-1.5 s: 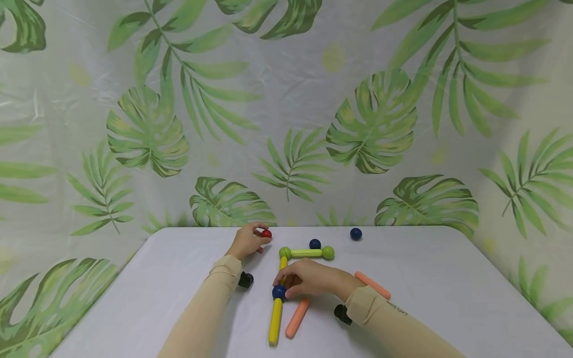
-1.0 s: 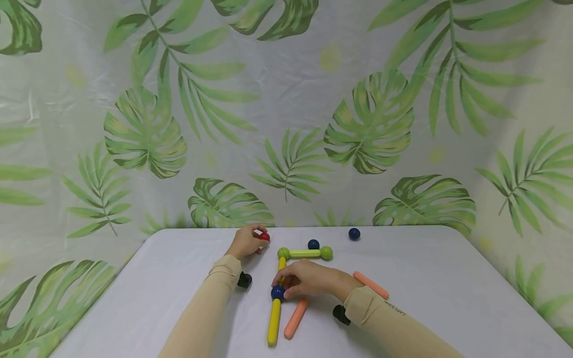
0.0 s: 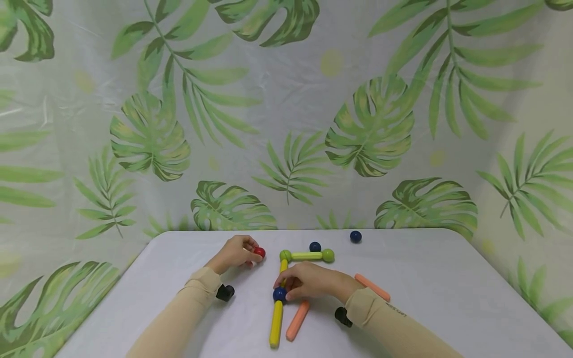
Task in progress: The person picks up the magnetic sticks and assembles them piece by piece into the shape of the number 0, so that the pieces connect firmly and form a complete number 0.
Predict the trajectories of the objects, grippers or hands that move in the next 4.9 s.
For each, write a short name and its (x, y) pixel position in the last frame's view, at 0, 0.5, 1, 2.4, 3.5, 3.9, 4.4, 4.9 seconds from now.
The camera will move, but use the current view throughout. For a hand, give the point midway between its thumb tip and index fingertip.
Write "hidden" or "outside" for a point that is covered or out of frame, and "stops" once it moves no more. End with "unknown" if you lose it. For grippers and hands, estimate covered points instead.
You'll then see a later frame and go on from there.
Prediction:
red magnetic ball: (260, 254) (256, 267) (256, 285) (258, 350) (269, 351) stops
left hand: (264, 253) (260, 266) (261, 284) (262, 346) (269, 347) (271, 347) (275, 348) (279, 351)
right hand: (284, 293) (284, 293) (284, 292) (284, 292) (284, 292) (284, 292) (284, 292) (300, 288)

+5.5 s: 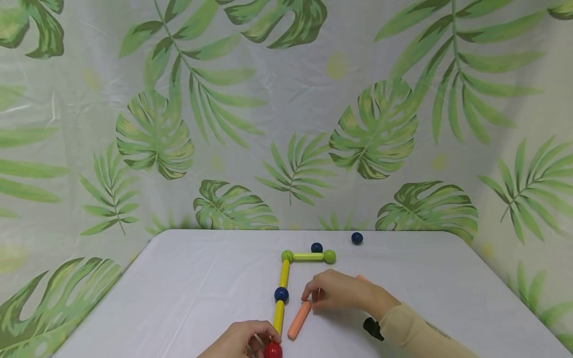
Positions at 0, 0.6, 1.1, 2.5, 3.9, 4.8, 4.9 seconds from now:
orange magnetic stick: (299, 319) (302, 322) (311, 328) (313, 356) stops
right hand: (311, 304) (319, 316) (328, 324) (336, 355) (333, 357) (328, 273) (327, 263)

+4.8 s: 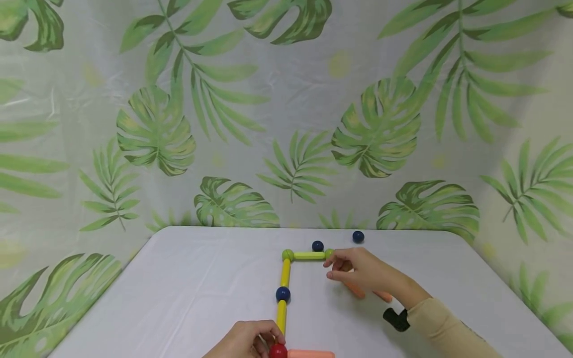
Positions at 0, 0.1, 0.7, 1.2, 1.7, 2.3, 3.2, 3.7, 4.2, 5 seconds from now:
dark blue magnetic ball: (318, 247) (318, 247) (318, 247) (316, 246) (317, 244) (323, 243) (332, 270) (343, 295) (350, 326) (350, 350)
right hand: (329, 271) (328, 261) (319, 239) (317, 243) (318, 243) (323, 240) (332, 268) (342, 294) (351, 322) (350, 345)

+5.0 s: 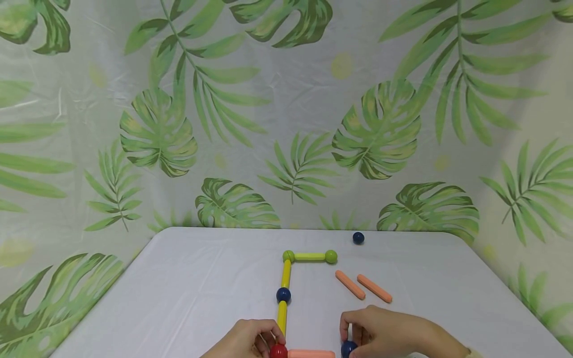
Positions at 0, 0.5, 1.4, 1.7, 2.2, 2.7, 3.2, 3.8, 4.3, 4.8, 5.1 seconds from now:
orange magnetic stick: (350, 284) (350, 284) (350, 284) (350, 284) (350, 284) (350, 284) (350, 284) (349, 284) (346, 287) (344, 293) (344, 300)
right hand: (350, 345) (348, 351) (347, 356) (345, 355) (349, 333) (351, 288) (349, 278) (346, 280) (346, 285) (348, 293) (347, 298)

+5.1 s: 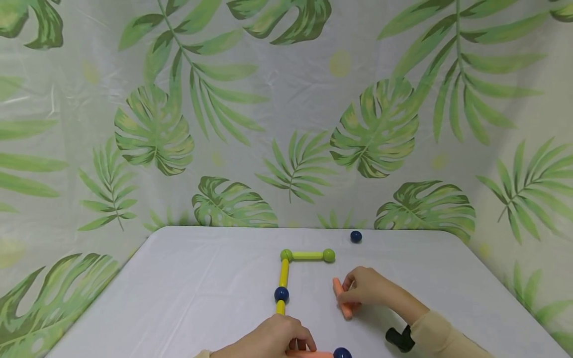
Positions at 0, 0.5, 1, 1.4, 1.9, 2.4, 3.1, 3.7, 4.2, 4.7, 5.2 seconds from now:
orange magnetic stick: (342, 298) (343, 310) (345, 317) (343, 318) (342, 320) (343, 321) (342, 323) (340, 323) (343, 322) stops
left hand: (317, 355) (317, 354) (317, 355) (316, 355) (317, 355) (317, 355) (316, 355) (317, 356) (320, 343) (341, 268) (358, 239)
right hand: (345, 297) (345, 307) (347, 315) (345, 316) (344, 317) (344, 320) (342, 321) (342, 326) (343, 334) stops

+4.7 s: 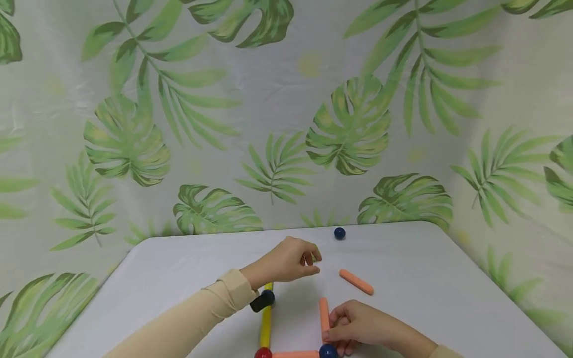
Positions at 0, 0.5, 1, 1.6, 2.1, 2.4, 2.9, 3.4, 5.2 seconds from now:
dark blue magnetic ball: (339, 233) (339, 233) (339, 233) (341, 233) (343, 235) (344, 237) (344, 233) (335, 233) (307, 273)
left hand: (323, 267) (340, 237) (347, 229) (346, 231) (349, 234) (349, 238) (350, 234) (342, 234) (313, 273)

